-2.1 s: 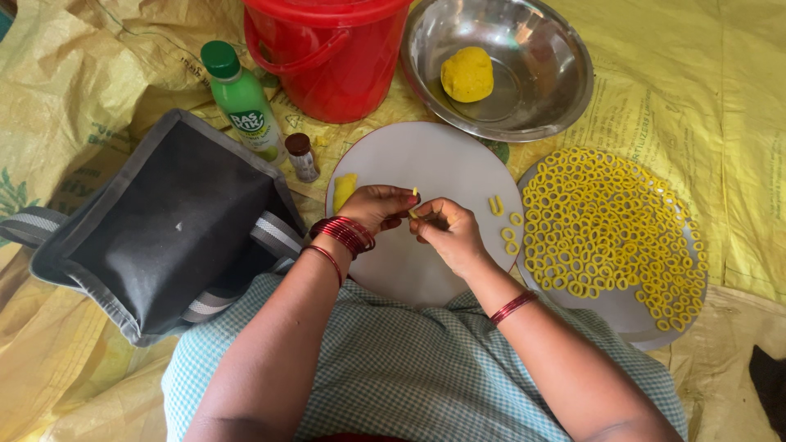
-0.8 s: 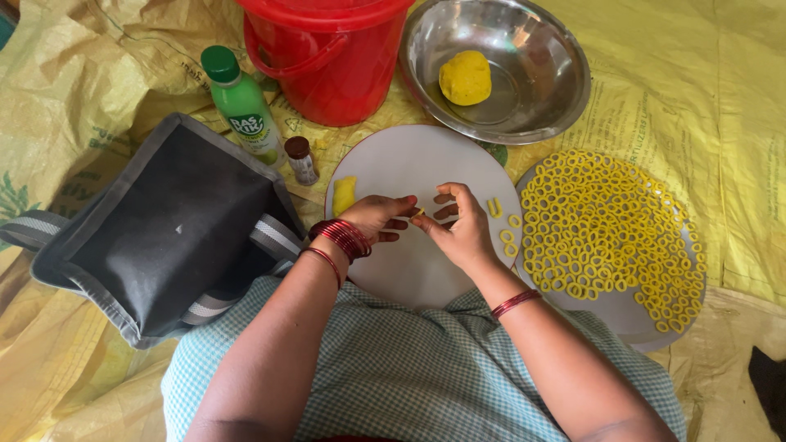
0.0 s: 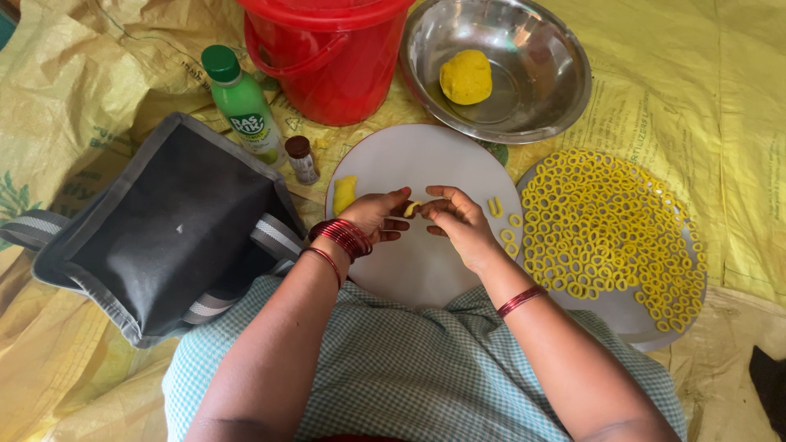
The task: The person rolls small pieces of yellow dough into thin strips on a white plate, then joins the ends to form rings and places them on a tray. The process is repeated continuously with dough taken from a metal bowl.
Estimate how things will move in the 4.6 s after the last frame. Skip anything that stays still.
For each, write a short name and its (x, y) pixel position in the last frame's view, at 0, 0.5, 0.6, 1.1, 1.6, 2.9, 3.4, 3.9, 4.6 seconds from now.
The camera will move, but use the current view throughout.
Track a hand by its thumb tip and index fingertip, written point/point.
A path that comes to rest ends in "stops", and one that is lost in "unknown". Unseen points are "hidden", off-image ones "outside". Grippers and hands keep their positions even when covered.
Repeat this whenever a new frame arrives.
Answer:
yellow dough piece shaped into a ring: (411, 209) (418, 211) (419, 212) (416, 220) (411, 224) (419, 214) (421, 219) (436, 219) (506, 207)
left hand: (406, 187)/(413, 206) (420, 211)/(417, 216) (420, 211)/(416, 217) (419, 204)/(418, 222) (421, 213)/(418, 224) (417, 216)/(414, 218) (416, 205)/(415, 220) (429, 204)/(428, 217) (409, 195)/(420, 212)
right hand: (433, 212)/(425, 192) (439, 212)/(431, 191) (437, 211)/(430, 191) (439, 208)/(432, 188) (440, 210)/(432, 191) (433, 213)/(429, 194) (438, 209)/(431, 193) (454, 207)/(449, 192) (519, 206)/(523, 180)

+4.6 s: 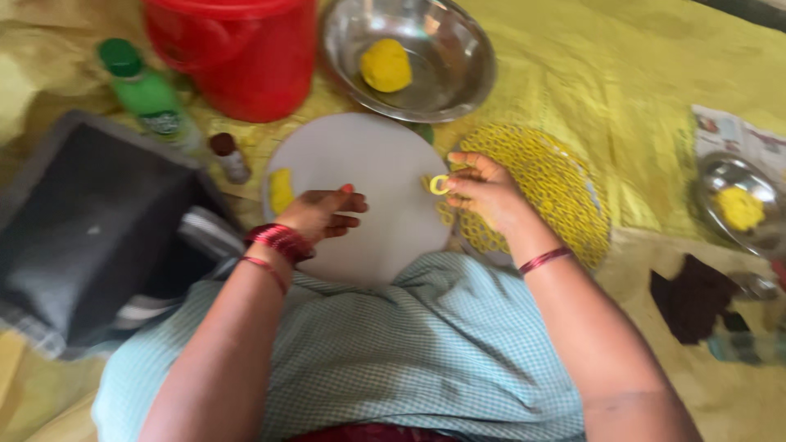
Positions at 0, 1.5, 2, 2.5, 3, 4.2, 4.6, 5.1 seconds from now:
yellow dough piece shaped into a ring: (440, 185) (544, 264) hidden hidden hidden hidden hidden hidden
small yellow dough ring: (447, 219) (447, 219) (447, 219) (447, 219) (449, 227) (469, 260) stops
small yellow dough ring: (442, 209) (442, 209) (442, 209) (442, 209) (442, 209) (442, 209) (442, 209) (459, 221)
left hand: (347, 184)/(361, 201) (339, 222)/(341, 231) (341, 222)/(342, 229) (349, 217)/(354, 219) stops
right hand: (451, 182)/(451, 159) (539, 270)/(537, 251) (543, 246)/(539, 233) (462, 231)/(464, 227) (451, 241)/(461, 235) (481, 255)/(472, 250) (449, 222)/(449, 213) (469, 227)/(469, 223)

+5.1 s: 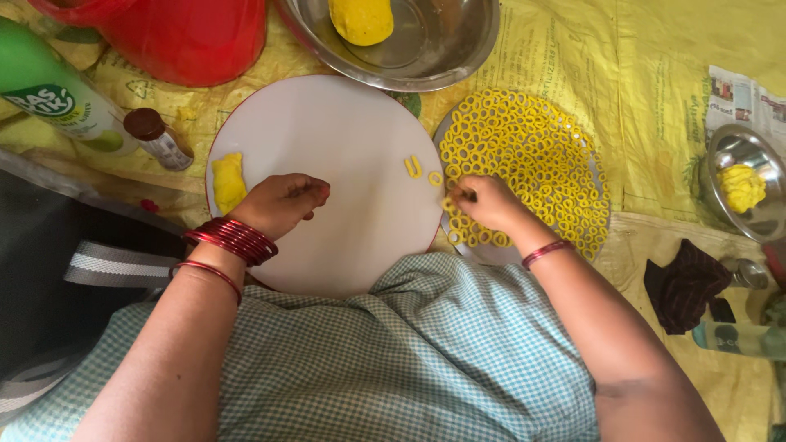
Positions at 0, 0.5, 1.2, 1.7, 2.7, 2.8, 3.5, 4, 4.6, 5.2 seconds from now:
small yellow dough ring: (447, 203) (479, 251) (478, 250) (478, 250) (478, 250) (478, 250) (478, 250) hidden hidden hidden
small yellow dough ring: (435, 179) (435, 179) (435, 179) (438, 185) (470, 240) (469, 239) (469, 241) hidden hidden hidden
thin yellow dough strip: (413, 168) (413, 168) (413, 168) (413, 168) (413, 168) (413, 168) (413, 168) (413, 168) (412, 165) (370, 204)
left hand: (322, 195)/(328, 193) (319, 198)/(324, 195) (324, 195)/(328, 194) (326, 194)/(330, 191) (322, 194)/(326, 191) (324, 193)/(327, 192) (324, 193)/(328, 190) (333, 184)/(337, 187) (348, 177)/(348, 179) (354, 171)/(353, 173)
right hand: (456, 201)/(457, 196) (485, 246)/(478, 244) (453, 183)/(449, 169) (445, 185)/(444, 181) (476, 234)/(481, 241) (473, 230)/(477, 232) (475, 236)/(469, 231) (432, 171)/(434, 170) (421, 162)/(420, 154) (398, 184)/(402, 164)

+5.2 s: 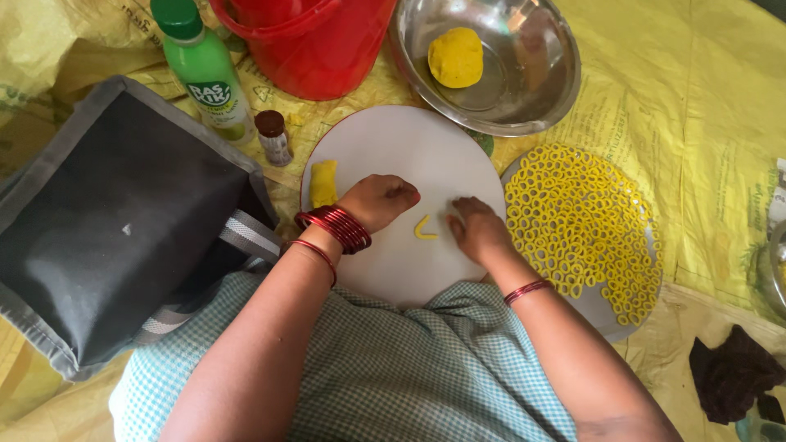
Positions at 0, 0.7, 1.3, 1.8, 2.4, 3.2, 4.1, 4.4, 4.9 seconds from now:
thin yellow dough strip: (421, 231) (421, 231) hidden hidden (438, 214) (444, 212) (445, 210) (433, 220) (413, 237)
left hand: (416, 196)/(412, 198) (409, 171)/(407, 166) (416, 180)/(412, 171) (415, 180)/(419, 174) (422, 183)/(417, 175) (424, 184)/(419, 175) (425, 189)/(420, 178) (420, 193)/(415, 185) (418, 194)/(413, 183)
right hand: (449, 216)/(454, 199) (435, 209)/(438, 184) (375, 269)/(384, 224) (401, 222)/(404, 184) (431, 185)/(445, 150) (442, 179)/(458, 146) (444, 176)/(461, 145) (393, 234)/(402, 195) (416, 215)/(432, 180)

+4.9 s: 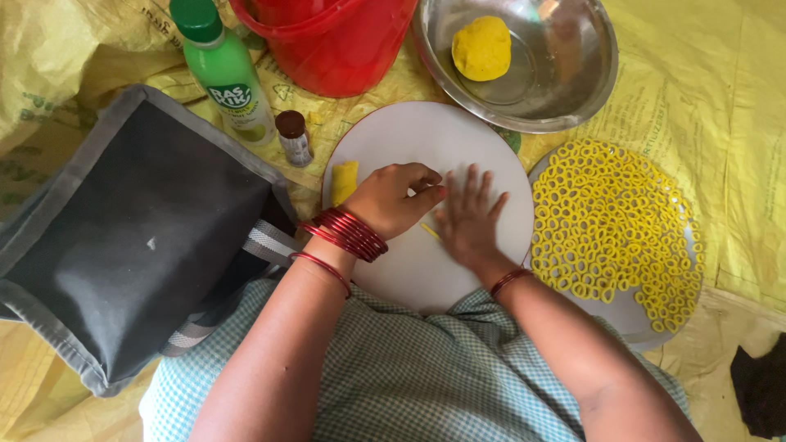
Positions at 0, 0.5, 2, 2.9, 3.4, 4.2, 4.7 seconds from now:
thin yellow dough strip: (434, 235) (464, 232) hidden (450, 221) (454, 225) (470, 229) (480, 231)
right hand: (437, 212)/(454, 175) (469, 192)/(495, 158) (408, 256)/(423, 219) (436, 228)/(454, 190) (452, 221)/(473, 186) (403, 225)/(416, 189) (485, 180)/(512, 155)

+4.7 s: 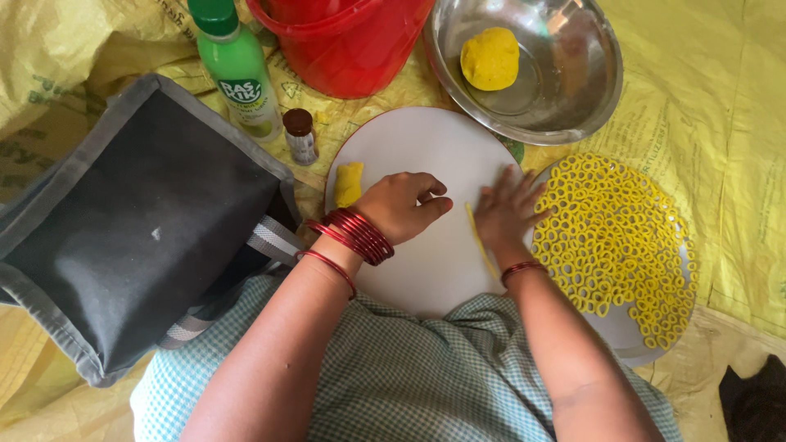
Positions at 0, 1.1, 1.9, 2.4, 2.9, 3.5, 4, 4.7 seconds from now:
thin yellow dough strip: (478, 239) (445, 251) (461, 247) (461, 247) (461, 247) (478, 238) (487, 232) hidden
right hand: (485, 189)/(513, 165) (453, 222)/(474, 190) (477, 212)/(502, 184) (394, 258)/(410, 222) (473, 186)/(499, 160) (390, 223)/(406, 189) (498, 203)/(521, 179) (454, 210)/(475, 180)

